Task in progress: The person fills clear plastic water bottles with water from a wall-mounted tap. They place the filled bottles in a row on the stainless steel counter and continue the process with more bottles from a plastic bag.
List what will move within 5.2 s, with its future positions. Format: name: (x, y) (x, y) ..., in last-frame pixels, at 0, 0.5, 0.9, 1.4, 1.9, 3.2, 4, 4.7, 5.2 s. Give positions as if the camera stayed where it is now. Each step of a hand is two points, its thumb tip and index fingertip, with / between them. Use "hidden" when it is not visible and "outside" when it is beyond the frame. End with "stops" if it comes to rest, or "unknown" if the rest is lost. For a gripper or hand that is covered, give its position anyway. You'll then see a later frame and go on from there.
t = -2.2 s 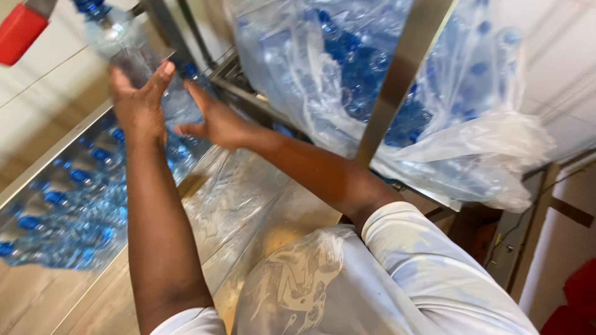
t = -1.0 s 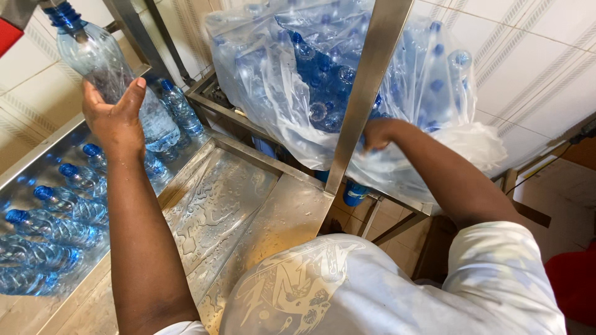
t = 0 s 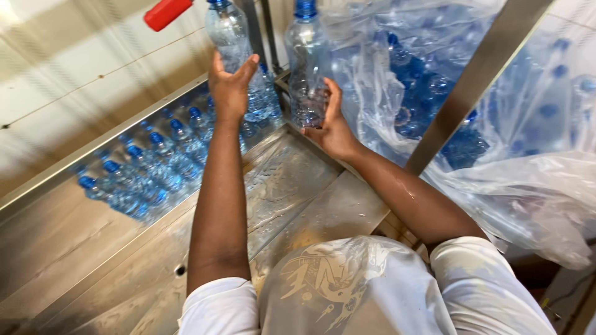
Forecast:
clear plastic bottle with blue neck: (235, 51) (239, 52) (237, 55) (235, 53) (188, 149) hidden hidden (96, 210) (96, 210)
clear plastic bottle with blue neck: (307, 67) (278, 47) (279, 52) (281, 52) (253, 60) (232, 57) (237, 62) (238, 56) (239, 57)
clear plastic bottle with blue neck: hidden hidden hidden hidden hidden hidden hidden (516, 113) (355, 66)
left hand: (261, 49)/(213, 46) (262, 50)/(222, 42) (261, 50)/(226, 38) (260, 50)/(233, 35) (210, 144)/(181, 152) (252, 54)/(217, 55) (250, 48)/(214, 44) (251, 49)/(213, 53) (255, 52)/(233, 51)
right hand: (295, 130)/(325, 75) (276, 89)/(288, 63) (271, 91)/(288, 53) (281, 91)/(295, 44) (240, 90)/(262, 47) (312, 144)/(305, 118) (467, 189)/(465, 188) (490, 130)/(509, 120) (329, 109)/(368, 63)

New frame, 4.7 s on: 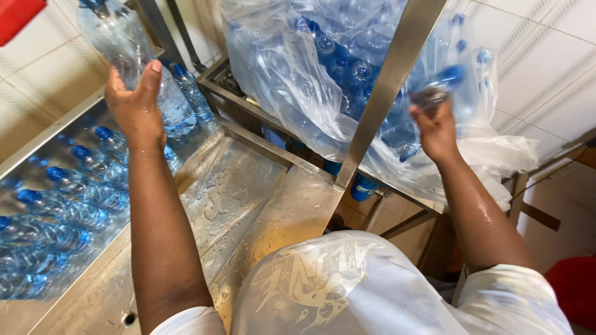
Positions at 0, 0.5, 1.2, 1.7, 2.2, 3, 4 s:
clear plastic bottle with blue neck: (140, 65) (139, 69) (133, 60) (137, 61) (130, 69) outside hidden
clear plastic bottle with blue neck: (433, 93) (281, 67) (181, 39) (187, 55) (195, 54) (176, 89) (130, 63)
left hand: (155, 56)/(105, 64) (160, 60)/(132, 61) (162, 69)/(147, 71) (162, 63)/(118, 63) (159, 74)/(126, 60) outside (161, 59)/(108, 60)
right hand: (415, 112)/(429, 100) (262, 117)/(294, 62) (170, 108)/(197, 41) (186, 122)/(207, 56) (208, 98)/(206, 39) (165, 118)/(184, 70) (228, 161)/(223, 120)

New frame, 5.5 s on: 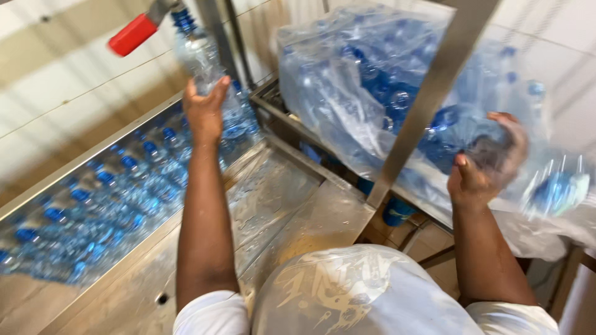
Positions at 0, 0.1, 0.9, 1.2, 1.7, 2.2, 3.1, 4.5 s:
clear plastic bottle with blue neck: (210, 74) (212, 72) (221, 74) (218, 73) (217, 69) (203, 96) outside hidden
clear plastic bottle with blue neck: (473, 141) (466, 151) (250, 70) (252, 75) (271, 70) (247, 72) (256, 111) (210, 69)
left hand: (228, 76)/(190, 79) (233, 73)/(195, 75) (236, 73)/(215, 64) (234, 74)/(199, 70) (232, 72)/(200, 70) (223, 112)/(200, 106) (5, 287)/outside (230, 66)/(200, 58)
right hand: (462, 160)/(483, 137) (434, 165)/(451, 155) (226, 123)/(270, 51) (238, 125)/(269, 58) (251, 111)/(280, 67) (255, 106)/(262, 61) (239, 118)/(255, 89) (453, 194)/(453, 192)

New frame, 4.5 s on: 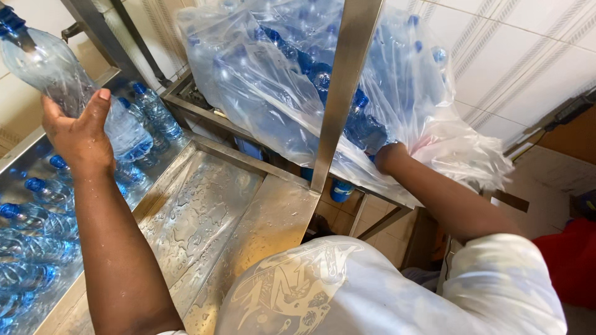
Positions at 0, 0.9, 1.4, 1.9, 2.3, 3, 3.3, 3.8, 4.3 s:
clear plastic bottle with blue neck: (76, 88) (74, 93) (73, 95) (66, 91) (67, 91) (65, 90) (49, 167) outside outside
clear plastic bottle with blue neck: (368, 128) (379, 113) (302, 76) (135, 60) (125, 65) (147, 75) (135, 86) (163, 131) (180, 127)
left hand: (105, 81)/(56, 75) (109, 82)/(45, 86) (112, 79)/(61, 81) (110, 79)/(53, 77) (114, 80)/(78, 79) (110, 85)/(89, 74) (99, 160)/(69, 156) outside outside
right hand: (384, 168)/(383, 165) (388, 143)/(395, 121) (311, 123)/(303, 57) (135, 105)/(157, 45) (134, 104)/(137, 71) (154, 112)/(166, 62) (146, 119)/(154, 70) (154, 114)/(135, 114) (186, 117)/(167, 117)

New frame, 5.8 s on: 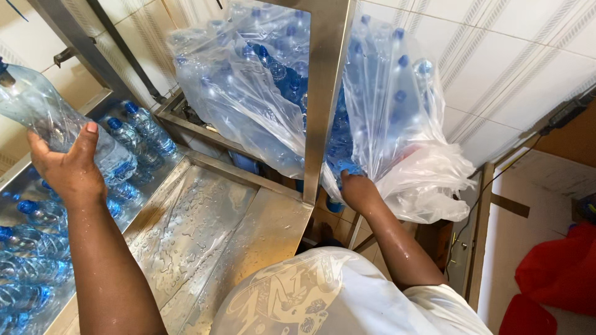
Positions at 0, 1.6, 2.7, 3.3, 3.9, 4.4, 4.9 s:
clear plastic bottle with blue neck: (65, 126) (59, 115) (39, 124) outside outside outside hidden
clear plastic bottle with blue neck: (346, 167) (429, 124) (138, 99) (131, 121) (157, 145) (159, 122) (96, 94)
left hand: (89, 112)/(18, 120) (99, 119)/(53, 115) (85, 126)/(60, 123) outside outside outside (124, 82)/(56, 72)
right hand: (348, 190)/(343, 175) (434, 144)/(423, 142) (160, 140)/(158, 89) (109, 134)/(141, 96) (151, 140)/(148, 128) (135, 135)/(172, 96) (142, 176)/(141, 125)

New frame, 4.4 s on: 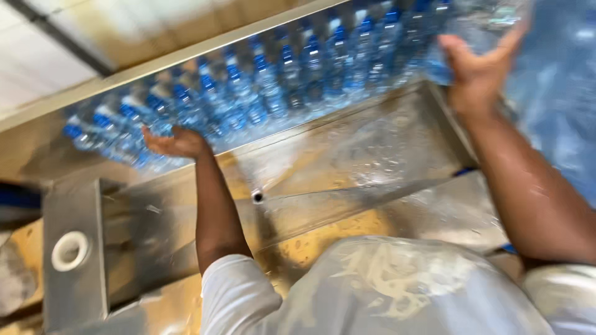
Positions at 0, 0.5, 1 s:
clear plastic bottle with blue neck: (480, 33) outside outside
left hand: (153, 123)/(124, 121) outside outside
right hand: (440, 33)/(529, 7) (457, 90)/(509, 29) outside

